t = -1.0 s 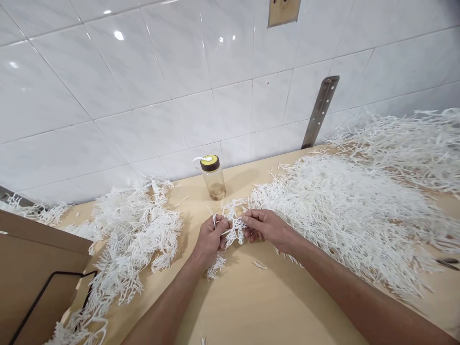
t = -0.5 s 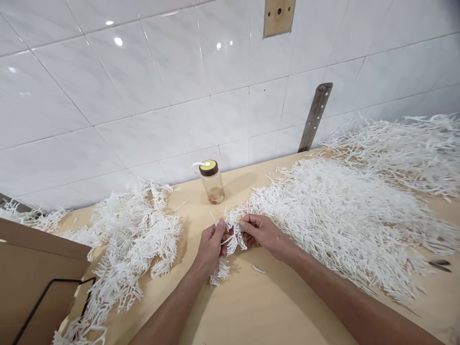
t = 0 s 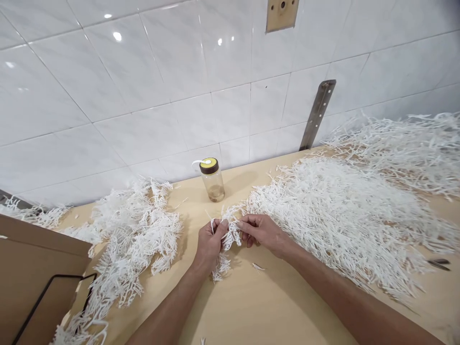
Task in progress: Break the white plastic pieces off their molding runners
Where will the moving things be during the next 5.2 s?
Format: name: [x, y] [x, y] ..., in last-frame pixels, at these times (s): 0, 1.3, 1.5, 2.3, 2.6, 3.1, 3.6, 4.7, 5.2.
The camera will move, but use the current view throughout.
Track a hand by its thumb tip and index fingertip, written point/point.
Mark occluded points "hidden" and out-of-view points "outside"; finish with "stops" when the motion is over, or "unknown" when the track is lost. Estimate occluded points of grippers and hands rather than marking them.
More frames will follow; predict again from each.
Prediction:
left hand: [229, 221]/[224, 233] [235, 227]/[226, 236] [234, 226]/[227, 236] [236, 228]/[226, 241] [236, 229]/[224, 241] [235, 229]/[226, 239] [233, 227]/[224, 239] [236, 225]/[227, 237] [230, 221]/[227, 234]
right hand: [237, 223]/[243, 234] [237, 226]/[244, 233] [239, 226]/[247, 234] [239, 227]/[246, 235] [241, 229]/[250, 236] [242, 229]/[244, 231] [240, 229]/[250, 233] [241, 226]/[248, 225] [244, 219]/[247, 228]

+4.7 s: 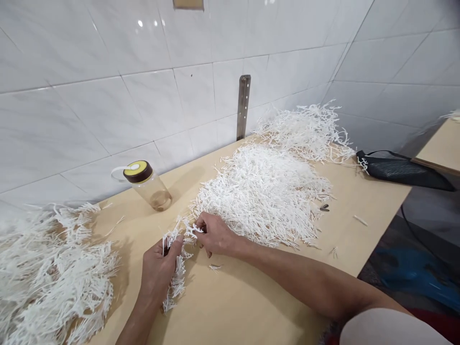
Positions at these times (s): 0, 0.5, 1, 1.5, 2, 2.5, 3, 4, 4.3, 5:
white plastic runner with attached pieces: [180, 251] [175, 253] [177, 258] [177, 259] [178, 258] [180, 257] [182, 256] [176, 261] stops
right hand: [192, 234]/[199, 230] [191, 227]/[197, 235] [188, 235]/[191, 233] [188, 239]/[191, 246] [189, 239]/[191, 245] [194, 239]/[192, 243] [198, 232]/[199, 233] [190, 240]/[189, 241] stops

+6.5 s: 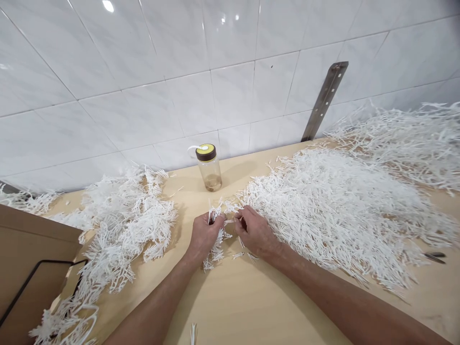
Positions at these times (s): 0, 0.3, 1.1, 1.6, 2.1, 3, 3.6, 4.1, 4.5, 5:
white plastic runner with attached pieces: [220, 232] [220, 230] [221, 232] [216, 226] [219, 226] [216, 225] [220, 223] [220, 222] [222, 224] [224, 221]
right hand: [239, 219]/[237, 221] [239, 217]/[239, 218] [234, 223]/[234, 230] [234, 225]/[233, 229] [234, 221]/[229, 216] [233, 228]/[231, 235] [238, 216]/[239, 222] [246, 208]/[243, 204] [238, 213]/[239, 206] [242, 211]/[241, 212]

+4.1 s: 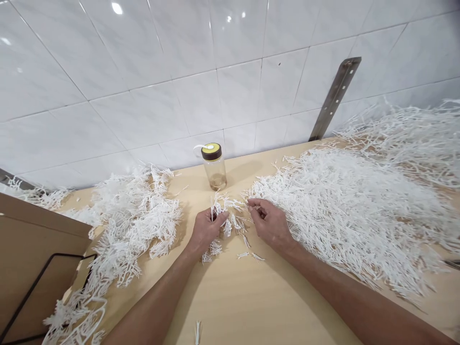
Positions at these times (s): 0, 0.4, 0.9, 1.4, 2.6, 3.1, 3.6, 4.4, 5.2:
left hand: [229, 213]/[220, 225] [235, 218]/[227, 225] [232, 214]/[225, 219] [230, 212]/[225, 217] [237, 218]/[232, 222] [240, 221]/[234, 225] [231, 211]/[225, 219] [235, 212]/[231, 219] [231, 214]/[227, 217]
right hand: [251, 208]/[248, 204] [243, 213]/[244, 205] [247, 211]/[246, 211] [246, 210]/[244, 207] [240, 219]/[245, 222] [240, 219]/[239, 220] [237, 224]/[241, 227] [238, 217]/[238, 226] [236, 221]/[237, 221]

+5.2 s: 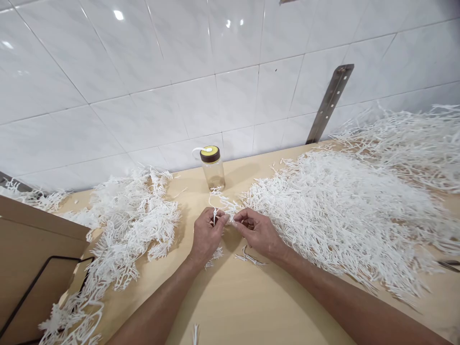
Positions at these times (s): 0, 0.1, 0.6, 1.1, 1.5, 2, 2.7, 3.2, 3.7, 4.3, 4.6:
left hand: [229, 216]/[225, 219] [230, 216]/[227, 222] [232, 217]/[230, 223] [231, 215]/[229, 222] [233, 219]/[232, 225] [233, 218]/[232, 225] [232, 219]/[230, 227] [233, 218]/[231, 226] stops

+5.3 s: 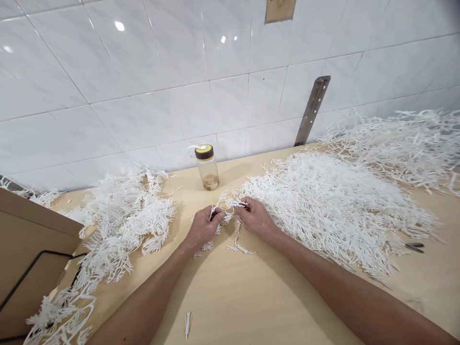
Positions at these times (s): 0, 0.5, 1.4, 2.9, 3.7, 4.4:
right hand: [235, 207]/[239, 211] [239, 209]/[233, 204] [229, 212]/[229, 217] [229, 219]/[231, 224] [233, 205]/[233, 209] [229, 218]/[227, 218]

